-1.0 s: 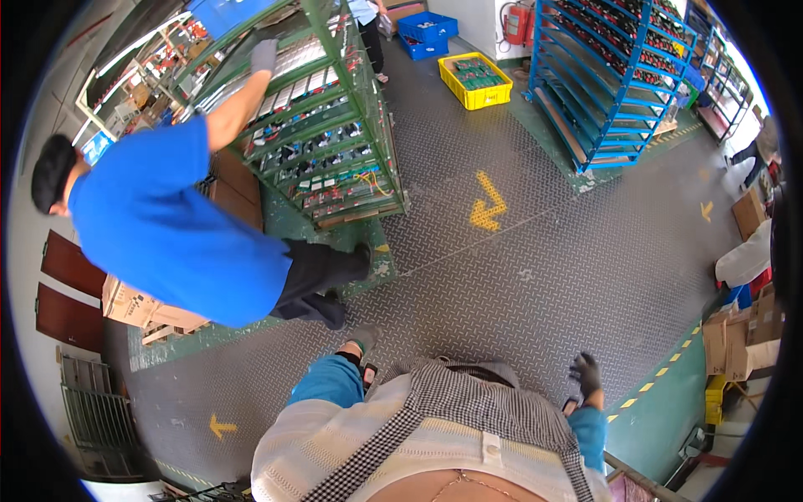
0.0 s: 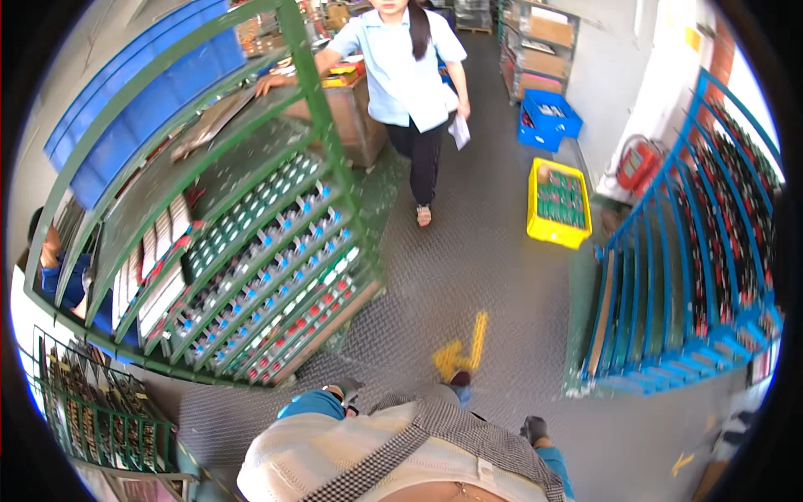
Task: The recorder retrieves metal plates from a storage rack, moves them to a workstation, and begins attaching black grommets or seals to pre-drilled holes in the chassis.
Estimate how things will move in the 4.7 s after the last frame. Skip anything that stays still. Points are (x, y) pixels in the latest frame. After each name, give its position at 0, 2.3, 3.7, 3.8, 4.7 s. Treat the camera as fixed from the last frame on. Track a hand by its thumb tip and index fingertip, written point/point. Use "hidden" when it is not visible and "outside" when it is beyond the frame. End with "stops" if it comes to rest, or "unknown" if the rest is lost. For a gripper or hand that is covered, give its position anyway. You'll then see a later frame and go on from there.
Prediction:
black-handled scissors: hidden (327, 39) (327, 63) (328, 64) (320, 56)
left hand: (360, 387)/(362, 388) (330, 136)/(328, 138) (310, 69)/(308, 70) stops
right hand: (525, 412)/(525, 411) (361, 55)/(358, 56) (331, 69)/(333, 71) (332, 69)/(334, 71) (322, 63)/(323, 64)

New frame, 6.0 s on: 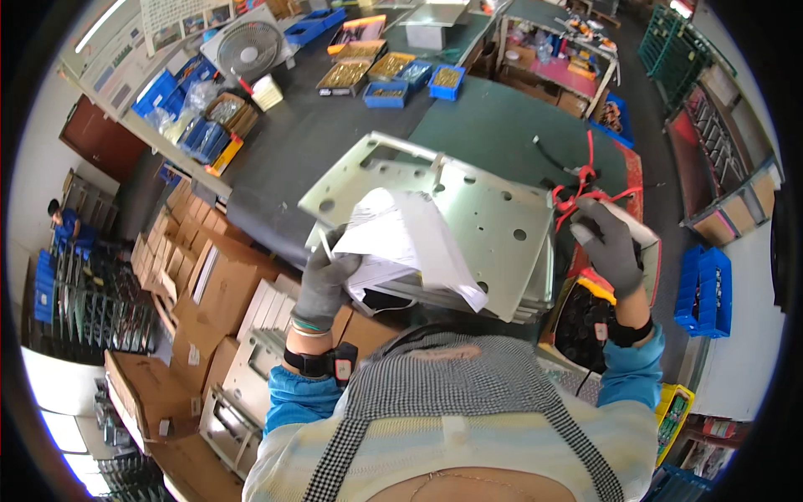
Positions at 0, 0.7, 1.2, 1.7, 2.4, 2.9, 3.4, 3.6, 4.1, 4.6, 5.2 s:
white paper drawing sheet: (399, 245) (355, 229) (314, 319) (326, 301) (325, 314) stops
white packing strap with yellow tape: (389, 305) (389, 305) (389, 305) (411, 287) (384, 306) (388, 316) (413, 318) (417, 323) (447, 298) (402, 291) (220, 337)
perforated metal plate: (439, 220) (447, 228) (419, 220) (424, 220) (427, 218) (429, 216) (415, 222) (384, 216) (370, 264) stops
left hand: (357, 258)/(360, 228) (296, 289)/(325, 266) (315, 350)/(316, 348) (321, 321)/(305, 315) (395, 309)/(395, 303) (396, 310)/(399, 310) (427, 305)/(435, 314) (426, 314)/(429, 318) (437, 310)/(441, 304) (396, 296)/(400, 297) (240, 315)/(249, 314)
right hand: (570, 234)/(572, 209) (502, 332)/(492, 291) (525, 303)/(508, 286) (529, 323)/(515, 293) (493, 309)/(491, 294) (508, 310)/(502, 289) (439, 335)/(423, 320) (437, 302)/(420, 286) (348, 266)/(347, 260) (364, 269)/(358, 258) (367, 272)/(365, 264)

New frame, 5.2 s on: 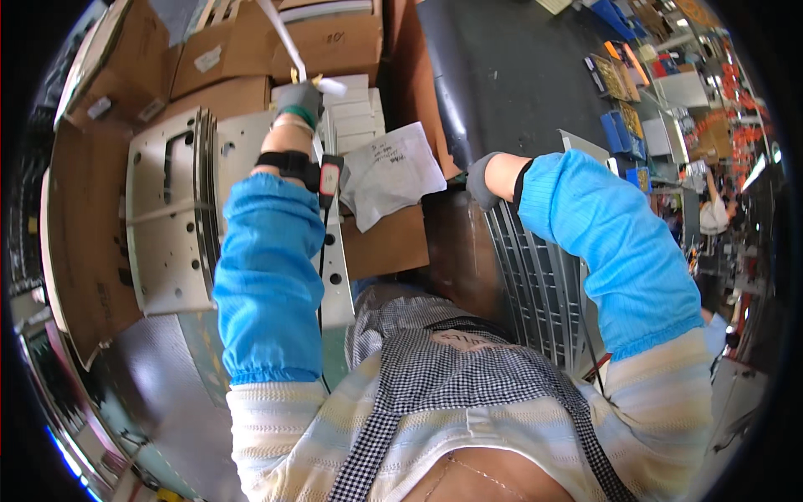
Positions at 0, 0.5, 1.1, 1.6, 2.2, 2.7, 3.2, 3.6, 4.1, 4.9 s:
white packing strap with yellow tape: (305, 78) (298, 75) (286, 71) (381, 147) (370, 183) (395, 182) stops
perforated metal plate: (587, 151) (587, 151) (576, 237) (579, 240) (581, 232) (615, 233) (665, 250) (607, 253) (573, 155) (245, 228)
perforated metal plate with studs: hidden hidden hidden hidden hidden (572, 259) (572, 259) (572, 259) (572, 259) (553, 253)
left hand: (312, 77)/(320, 87) (217, 78)/(206, 86) (265, 69)/(266, 64) (379, 154)/(365, 128) (362, 174)/(344, 163) (570, 121)/(586, 73) (666, 151)/(646, 130) (601, 131)/(586, 138) (400, 99)/(402, 111) (224, 333)/(208, 330)
right hand: (485, 204)/(484, 193) (580, 319)/(593, 284) (562, 345)/(580, 318) (559, 346)/(579, 319) (560, 347)/(580, 323) (624, 372)/(640, 361) (674, 388)/(683, 374) (673, 303)/(678, 292) (644, 340)/(648, 329) (608, 298)/(603, 293)

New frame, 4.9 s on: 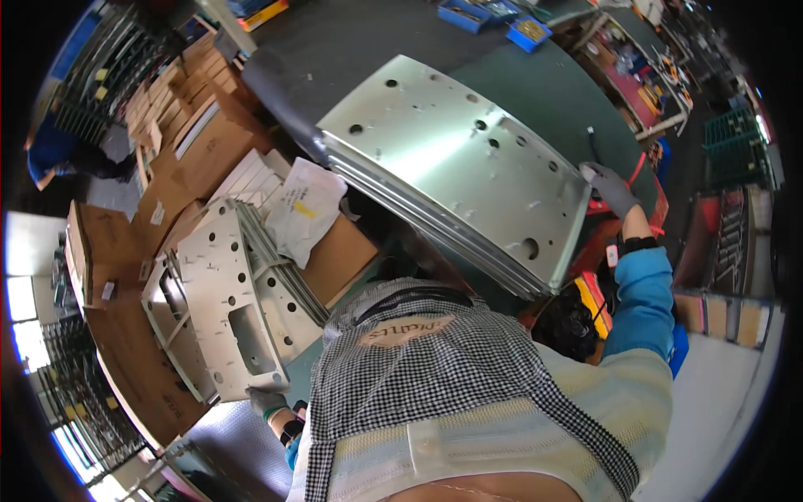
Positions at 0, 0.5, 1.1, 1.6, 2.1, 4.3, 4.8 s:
stack of perforated metal plates: (439, 213) (428, 219) (418, 212) (392, 184) (378, 194) (358, 222) (363, 209)
perforated metal plate with studs: (454, 169) (465, 169) (457, 163) (417, 158) (402, 170) (364, 185) (368, 189)
red and black cable assembly: (621, 195) (621, 195) (621, 195) (621, 195) (621, 195) (594, 198) (629, 171)
left hand: (264, 384)/(253, 388) (330, 226)/(343, 222) (346, 156)/(376, 163) (325, 104)/(352, 109) (303, 127)/(324, 130) (311, 318)/(342, 283) (349, 311)/(353, 289)
right hand: (583, 170)/(580, 168) (585, 157)/(555, 166) (578, 168)/(546, 177) (534, 201)/(504, 203) (521, 218)/(487, 219) (536, 181)/(536, 181) (456, 76)/(451, 79)

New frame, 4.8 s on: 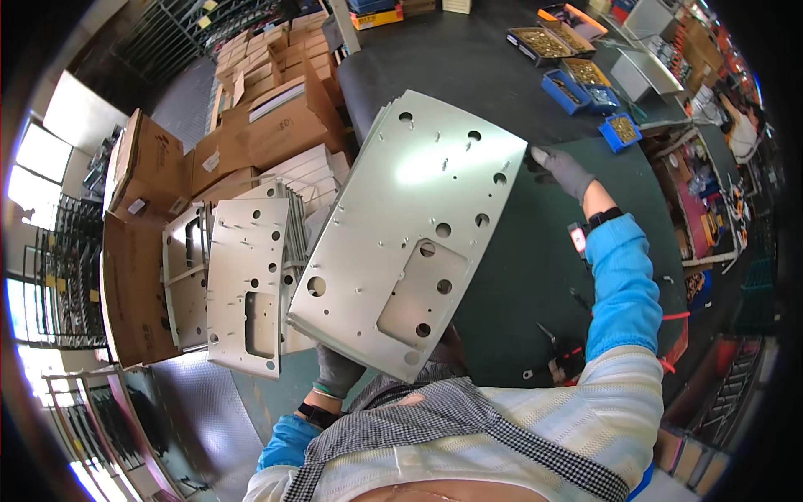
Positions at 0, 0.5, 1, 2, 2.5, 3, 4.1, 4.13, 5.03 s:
stack of perforated metal plates: (395, 251) (393, 246) (397, 237) (507, 253) (481, 150) stops
perforated metal plate with studs: (408, 232) (406, 235) (412, 231) (499, 255) (502, 255) (517, 247) (532, 280) stops
right hand: (531, 153)/(526, 153) (480, 144)/(468, 149) (513, 165)/(498, 164) (530, 377)/(530, 363) (530, 394)/(536, 383) (556, 352)/(567, 350) (646, 325)/(654, 308) (637, 305)/(642, 288) (554, 204)/(562, 201)

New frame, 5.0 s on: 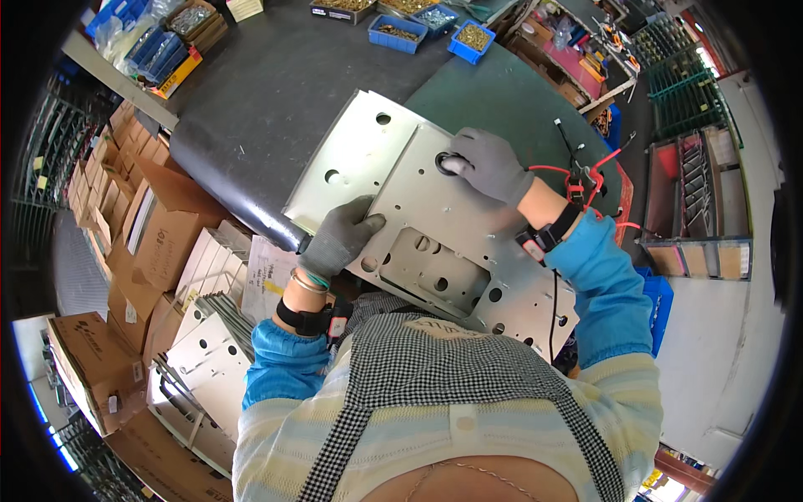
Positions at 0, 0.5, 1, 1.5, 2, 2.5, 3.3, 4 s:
perforated metal plate with studs: (464, 238) (470, 244) (451, 243) (480, 227) (495, 230) (504, 234) (492, 226) (492, 223)
large black rubber grommet: (448, 163) (434, 167) (426, 166) (415, 124) (448, 144) (461, 148) stops
handful of small black grommets: hidden hidden hidden hidden (552, 327) (609, 321) (550, 236) (548, 241)
left hand: (380, 220)/(381, 207) (373, 222)/(378, 208) (365, 219)/(371, 209) (348, 194)/(359, 178) (382, 209)/(393, 203) (398, 220)/(406, 209) (396, 213)/(403, 204) (397, 212)/(402, 203)
right hand: (451, 161)/(456, 154) (442, 171)/(435, 152) (427, 162)/(432, 152) (624, 267)/(622, 261) (542, 326)/(558, 318) (604, 316)/(604, 308) (406, 255)/(407, 248) (401, 265)/(413, 250)

